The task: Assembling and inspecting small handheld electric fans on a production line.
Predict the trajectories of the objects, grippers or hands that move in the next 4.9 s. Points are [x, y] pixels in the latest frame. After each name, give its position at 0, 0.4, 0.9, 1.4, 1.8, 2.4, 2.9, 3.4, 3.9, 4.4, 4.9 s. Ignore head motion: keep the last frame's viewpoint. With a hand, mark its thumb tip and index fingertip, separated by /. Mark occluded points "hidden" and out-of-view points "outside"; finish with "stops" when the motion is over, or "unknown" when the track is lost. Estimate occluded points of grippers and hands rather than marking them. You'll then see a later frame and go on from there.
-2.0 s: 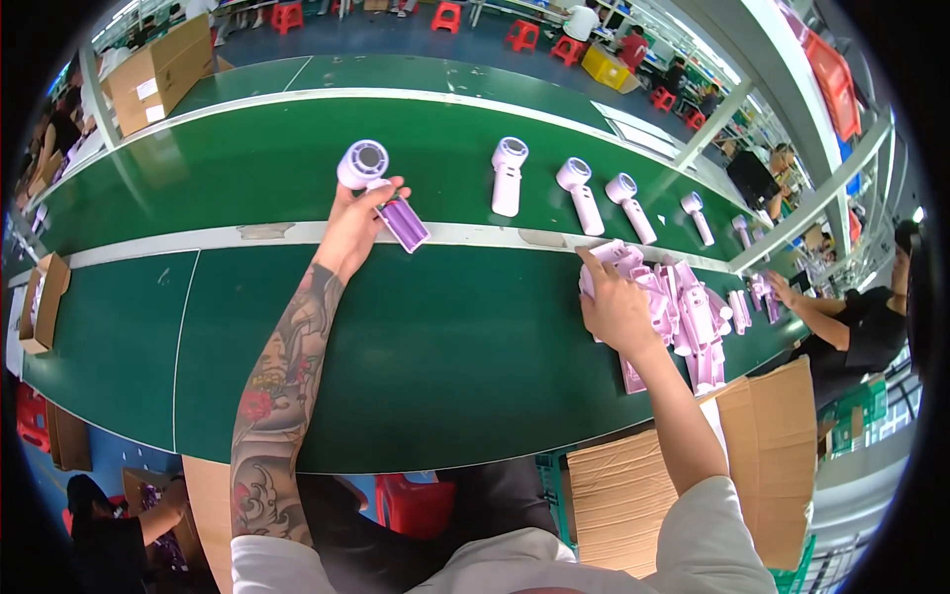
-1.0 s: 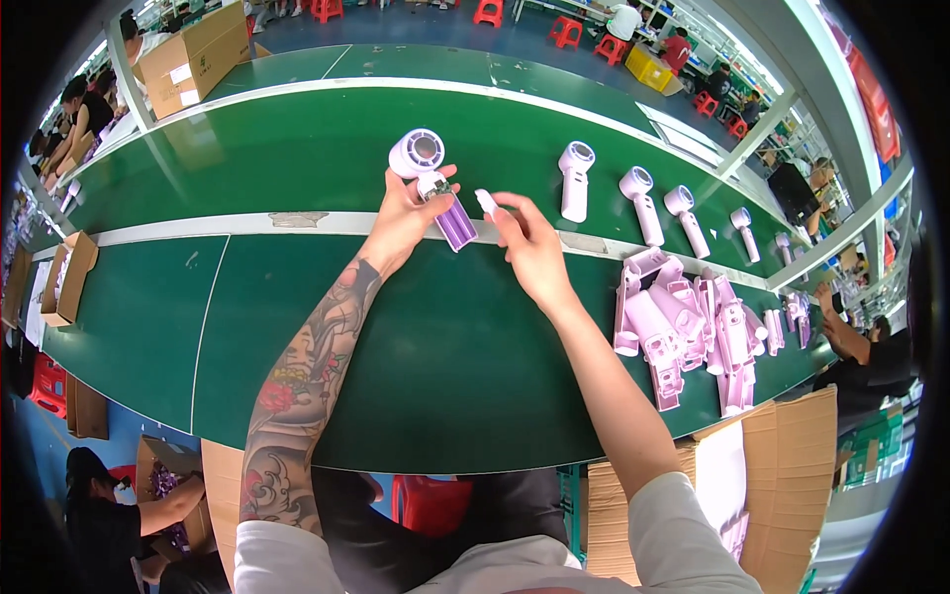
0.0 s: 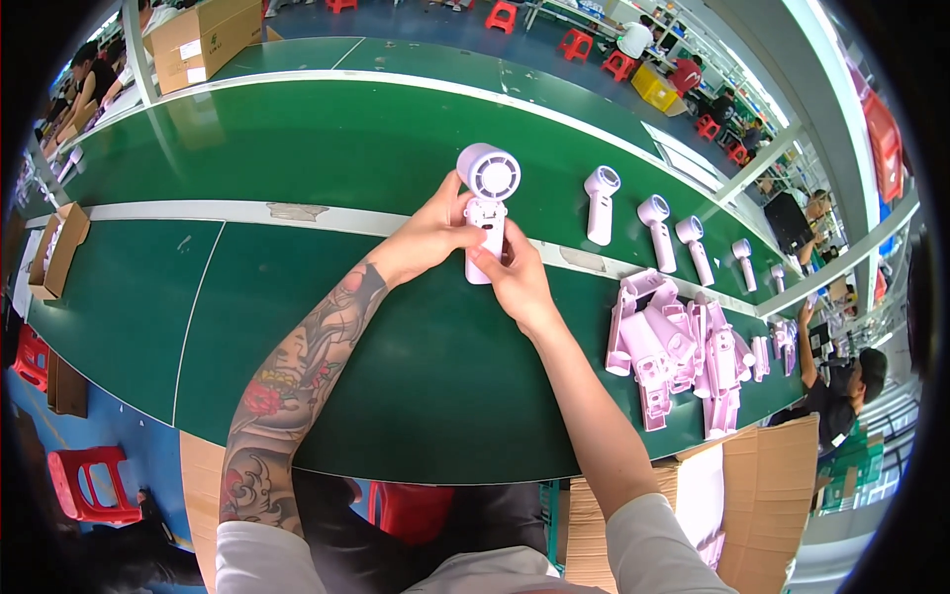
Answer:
lilac handheld fan: [485, 211] [491, 213] [485, 204] [519, 209] [507, 210] [537, 162] stops
pink fan handle cover: [482, 242] [496, 242] [495, 232] [521, 238] [511, 231] [534, 178] stops
pink fan handle cover: hidden hidden hidden hidden hidden [630, 275] [497, 209] [457, 231] [460, 222] [433, 219] [427, 215]
small stack of pink handle covers: [760, 356] [760, 356] [760, 356] [760, 356] [760, 356] [760, 356] [760, 356] [760, 356] [760, 356] [760, 356] [760, 327]
left hand: [488, 229]/[487, 172] [511, 251]/[514, 209] [507, 244]/[501, 201] [529, 273]/[520, 209] [468, 204]/[473, 204] [459, 210]/[463, 210] [440, 200]/[445, 202] [433, 189]/[444, 203] [441, 194]/[450, 196] [430, 191]/[436, 197] [427, 189]/[431, 195]
right hand: [475, 244]/[491, 212] [487, 251]/[501, 210] [495, 245]/[510, 211] [527, 224]/[507, 228] [529, 231]/[502, 224] [640, 286]/[625, 260] [493, 229]/[508, 217] [445, 247]/[468, 220] [453, 243]/[475, 206] [764, 271]/[771, 268] [754, 330]/[762, 331]

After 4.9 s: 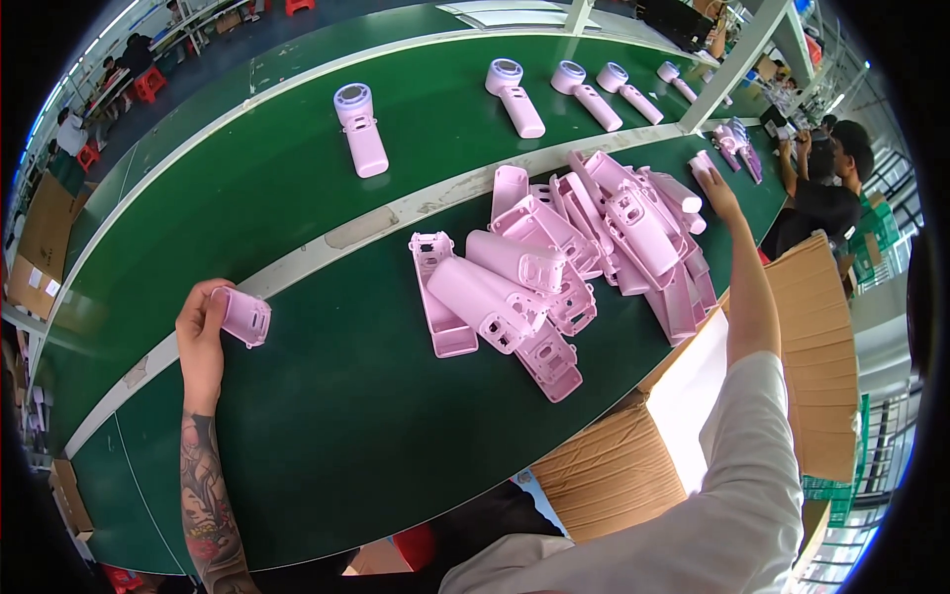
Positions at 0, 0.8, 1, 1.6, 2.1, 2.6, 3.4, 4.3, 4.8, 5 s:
pink fan handle cover: [240, 315] [272, 297] [270, 297] [274, 289] [241, 294] [265, 273] [258, 275] [252, 292] stops
small stack of pink handle covers: [702, 166] [730, 158] [632, 175] [433, 249] [433, 249] [433, 249] [433, 249] hidden hidden hidden
left hand: [218, 290]/[231, 290] [238, 278]/[246, 273] [235, 276]/[243, 271] [238, 273]/[245, 267] [217, 270]/[225, 265] [239, 279]/[243, 282] [237, 277]/[252, 288] [242, 278]/[252, 285] stops
right hand: [697, 173]/[706, 168] [716, 169]/[732, 152] [641, 188]/[654, 133] [534, 170]/[532, 123] [222, 337]/[226, 274] [238, 308]/[248, 265] [240, 279]/[246, 261] [242, 280]/[243, 266] [245, 275]/[244, 269] [255, 276]/[248, 272]

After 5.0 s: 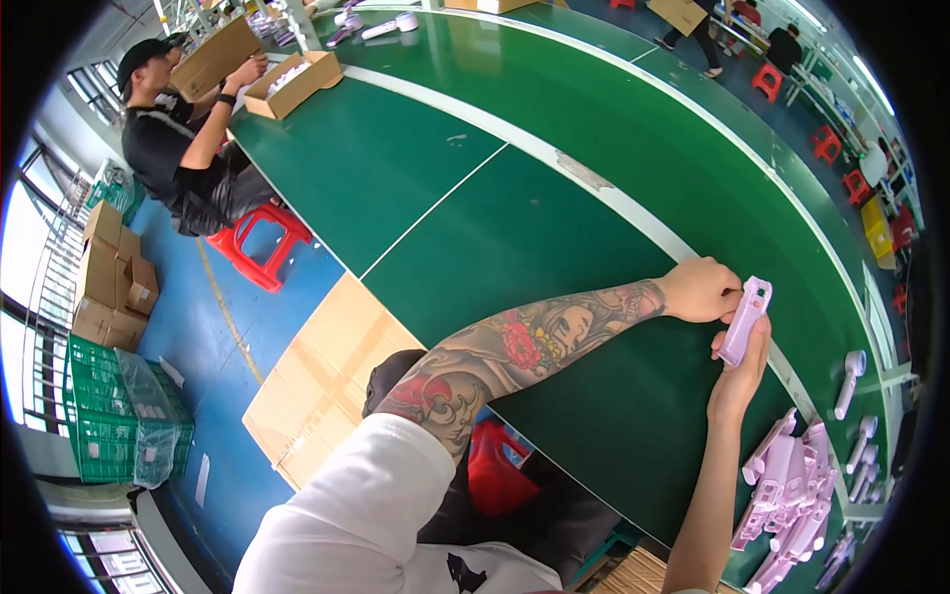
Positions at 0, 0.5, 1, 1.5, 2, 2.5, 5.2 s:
pink fan handle cover: [745, 321] [750, 320] [755, 319] [763, 325] stops
right hand: [763, 322]/[745, 302] [768, 320]/[748, 302] [772, 321]/[751, 305] [779, 327]/[757, 310] stops

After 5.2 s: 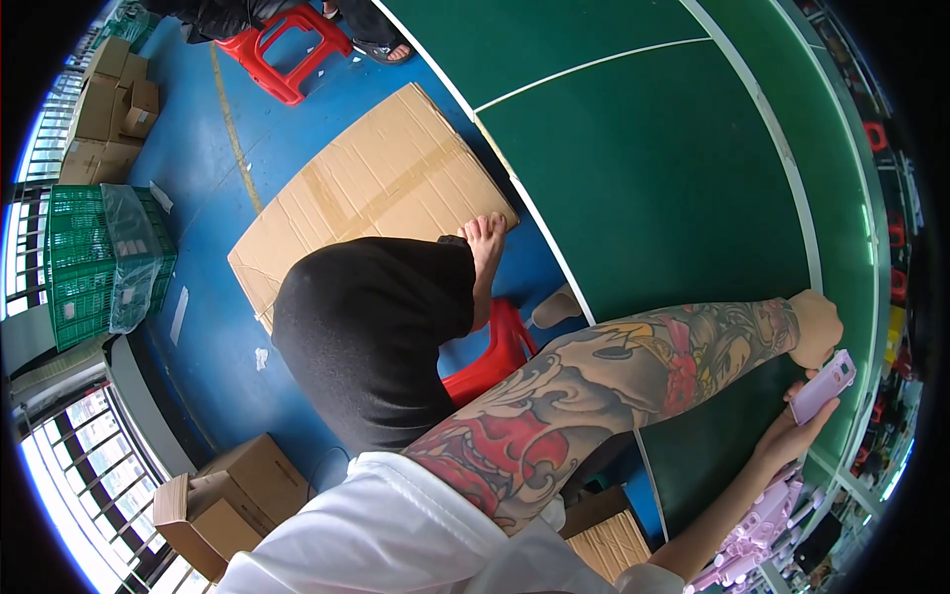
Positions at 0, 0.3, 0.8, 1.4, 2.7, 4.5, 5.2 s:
pink fan handle cover: [822, 388] [820, 385] [821, 385] [822, 385] [809, 369] hidden [805, 358]
left hand: [821, 352]/[813, 346] [817, 350]/[810, 345] [818, 352]/[811, 346] [819, 354]/[813, 347] [810, 336]/[806, 335] [809, 321]/[802, 318] [806, 321]/[800, 317]

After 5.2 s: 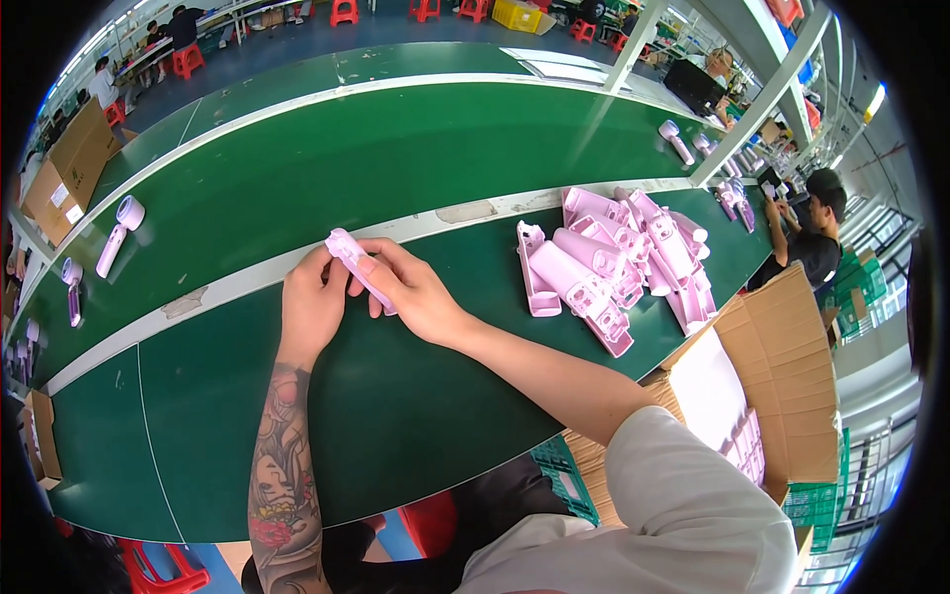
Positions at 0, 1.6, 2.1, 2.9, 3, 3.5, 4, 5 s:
pink fan handle cover: [361, 270] [362, 274] [363, 268] [342, 254] [354, 255] [356, 268] [362, 273] [366, 257]
lilac handheld fan: [119, 233] [119, 233] [119, 233] [154, 208] [203, 185] [314, 171] stops
lilac handheld fan: [73, 291] [73, 291] [73, 291] [73, 291] [73, 291] [73, 291] [118, 252] [350, 226]
left hand: [341, 258]/[345, 257] [343, 255]/[348, 253] [341, 250]/[346, 248] [169, 225]/[151, 215] [213, 208]/[191, 198] [198, 220]/[173, 207] [129, 254]/[114, 261] [333, 243]/[348, 221]
right hand: [366, 260]/[352, 251] [367, 260]/[351, 251] [378, 251]/[361, 245] [340, 281]/[336, 269] [344, 280]/[340, 267] [365, 273]/[355, 262] [378, 264]/[366, 257] [367, 270]/[372, 227]

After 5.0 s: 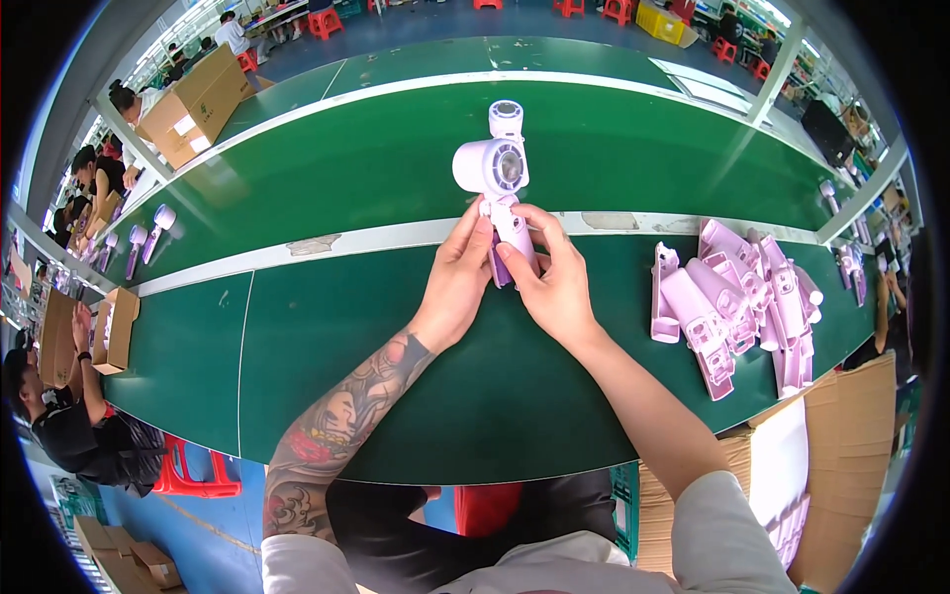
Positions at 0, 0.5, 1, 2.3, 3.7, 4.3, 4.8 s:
pink fan handle cover: [512, 238] [512, 243] [515, 242] [695, 185] stops
lilac handheld fan: [499, 205] [505, 211] [500, 212] [699, 173] stops
left hand: [479, 217]/[495, 199] [514, 235]/[512, 209] [500, 222]/[499, 221] [485, 222]/[493, 228] stops
right hand: [506, 251]/[518, 210] [498, 269]/[518, 204] [514, 246]/[506, 224] [521, 257]/[503, 246] [534, 264]/[521, 250] [680, 304]/[672, 263] [677, 314]/[678, 279]

